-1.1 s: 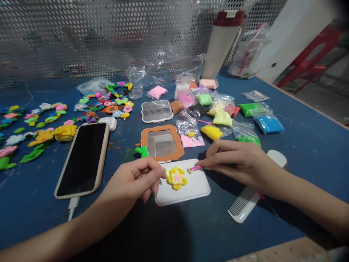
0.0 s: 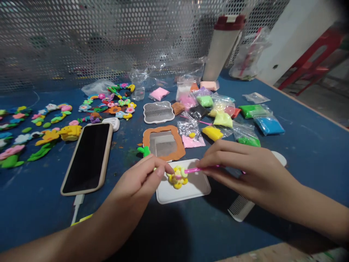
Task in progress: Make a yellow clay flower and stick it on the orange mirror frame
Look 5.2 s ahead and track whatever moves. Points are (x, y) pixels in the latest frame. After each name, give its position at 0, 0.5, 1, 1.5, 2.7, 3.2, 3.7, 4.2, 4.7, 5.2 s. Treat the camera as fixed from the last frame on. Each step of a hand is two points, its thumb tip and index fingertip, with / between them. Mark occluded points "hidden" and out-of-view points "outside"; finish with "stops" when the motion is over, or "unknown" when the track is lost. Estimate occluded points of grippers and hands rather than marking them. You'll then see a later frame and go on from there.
yellow clay flower: (178, 178) (178, 178) (178, 178) (175, 179) (178, 171) (178, 170) (179, 170) (178, 172) (176, 171) (179, 173)
thin pink sculpting stick: (207, 168) (203, 172) (230, 167) stops
pale yellow clay petal: (181, 172) (174, 177) (169, 181) (167, 174) (169, 165) (170, 165) (169, 165) (169, 167) (168, 166) (172, 168)
small pale yellow clay lump: (162, 173) (157, 176) (155, 179) (152, 172) (157, 175) (157, 175) (157, 175) (158, 173) (158, 173) (154, 163)
left hand: (165, 166)/(168, 178) (172, 175)/(166, 189) (175, 180)/(165, 192) (168, 173)/(162, 188) (171, 178)/(163, 190) (168, 170)/(159, 195) (173, 177)/(169, 186) (175, 174)/(167, 187) (176, 171)/(164, 188) (162, 165)/(164, 166)
right hand: (209, 168)/(199, 170) (208, 173)/(198, 176) (205, 175)/(195, 167) (180, 185)/(168, 174) (176, 183)/(169, 163) (178, 178)/(168, 162) (178, 179)/(166, 163) (177, 182)/(166, 164) (174, 177)/(168, 163) (185, 179)/(172, 161)

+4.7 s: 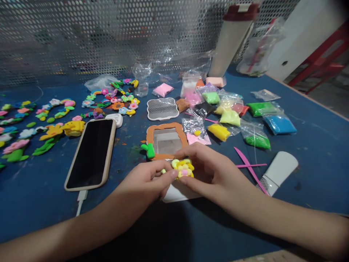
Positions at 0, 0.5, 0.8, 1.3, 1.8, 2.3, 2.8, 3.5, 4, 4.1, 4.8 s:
yellow clay flower: (184, 170) (186, 172) (192, 176) stops
bag of pale yellow clay: (230, 117) (230, 117) (230, 117) (236, 118) (233, 112) (219, 141) (207, 131) (219, 141) (223, 181) (228, 182) (223, 166)
small pale yellow clay lump: (164, 171) (161, 161) hidden hidden hidden hidden hidden hidden hidden hidden hidden
left hand: (183, 170)/(171, 187) (170, 163)/(171, 165) (183, 164)/(186, 168) (209, 164)/(208, 175) (184, 151)/(194, 160) (190, 132)/(188, 137) (198, 151)/(195, 162) (206, 159)/(198, 180) (230, 172)/(202, 204) (232, 173)/(204, 208) (228, 175)/(206, 207)
right hand: (181, 176)/(175, 161) (193, 178)/(179, 159) (215, 154)/(201, 142) (220, 123)/(223, 115) (232, 115)/(237, 104) (219, 144)/(216, 116) (222, 144)/(234, 156) (230, 163)/(251, 187) (226, 186)/(256, 211) (234, 190)/(266, 218) (203, 212)/(224, 215)

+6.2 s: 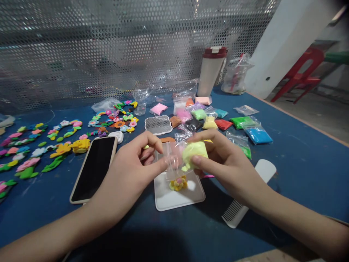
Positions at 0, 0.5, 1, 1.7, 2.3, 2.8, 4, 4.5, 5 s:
bag of pale yellow clay: (187, 156) (185, 164) (185, 155) (187, 152) (183, 165) (198, 136) (189, 153) (187, 164) (200, 139)
small pale yellow clay lump: (146, 147) (161, 163) (163, 158) (167, 150) (165, 166) (157, 149) (166, 152) (169, 163) (169, 148)
left hand: (172, 157)/(163, 157) (181, 171)/(175, 173) (171, 151)/(166, 169) (170, 146)/(171, 156) (176, 164)/(174, 172) (163, 148)/(171, 140) (169, 153)/(172, 151) (172, 165)/(176, 168) (171, 150)/(173, 147)
right hand: (190, 157)/(189, 146) (185, 166)/(185, 164) (191, 154)/(191, 154) (196, 149)/(197, 148) (187, 162)/(188, 158) (202, 140)/(200, 129) (187, 162)/(190, 153) (186, 172)/(185, 165) (201, 142)/(203, 139)

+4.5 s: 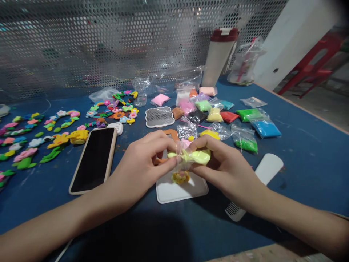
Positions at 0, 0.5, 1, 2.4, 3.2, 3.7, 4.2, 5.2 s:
bag of pale yellow clay: (194, 156) (207, 129) (192, 147) (198, 146) stops
small pale yellow clay lump: (172, 155) (173, 139) (177, 148) (181, 156) (197, 143) (201, 147) (199, 142) (196, 135)
left hand: (176, 158)/(181, 160) (175, 141)/(177, 138) (184, 149)/(187, 146) (188, 158)/(187, 161) (179, 146)/(183, 148) (181, 152)/(178, 156) (174, 147)/(178, 150) (194, 145)/(185, 150)
right hand: (191, 165)/(191, 157) (208, 134)/(210, 130) (193, 160)/(188, 137) (191, 160)/(185, 164) (200, 141)/(195, 142) (197, 148)/(196, 148) (197, 157)/(194, 151) (203, 142)/(200, 150)

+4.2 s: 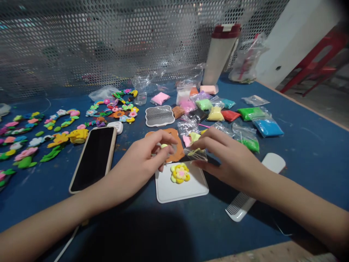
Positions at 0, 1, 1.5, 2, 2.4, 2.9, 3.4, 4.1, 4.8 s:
small pale yellow clay lump: (199, 142) (197, 134) (206, 131) (202, 135) hidden hidden hidden hidden hidden
left hand: (173, 147)/(177, 149) (194, 144)/(185, 150) (197, 141)/(187, 143) (194, 141)/(186, 147) (196, 139)/(184, 154) (192, 138)/(188, 144) (197, 133)/(199, 143) (200, 139)/(204, 145) (192, 144)/(191, 138)
right hand: (197, 157)/(194, 151) (203, 142)/(200, 149) (213, 126)/(212, 132) (206, 133)/(202, 135) (214, 127)/(213, 130) (221, 126)/(214, 129) (198, 155)/(203, 154) (206, 142)/(212, 151) (206, 149)/(208, 158)

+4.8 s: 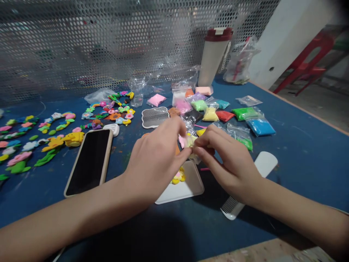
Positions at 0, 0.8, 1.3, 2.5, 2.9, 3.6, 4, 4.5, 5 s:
bag of pale yellow clay: (191, 146) (196, 142) (207, 159) (203, 154) (198, 155) (197, 146) (195, 153) (200, 159) (198, 153)
left hand: (186, 145)/(184, 139) (192, 136)/(190, 153) (195, 151)/(184, 161) (208, 154)/(200, 163) (206, 142)/(197, 161) (197, 132)/(191, 141) (193, 136)/(187, 148) (201, 138)/(194, 151) (195, 133)/(192, 151)
right hand: (199, 149)/(200, 158) (215, 136)/(204, 142) (194, 153)/(212, 158) (205, 135)/(204, 141) (206, 133)/(208, 141) (210, 132)/(212, 144) (200, 140)/(206, 153) (200, 141)/(212, 153) (209, 131)/(215, 148)

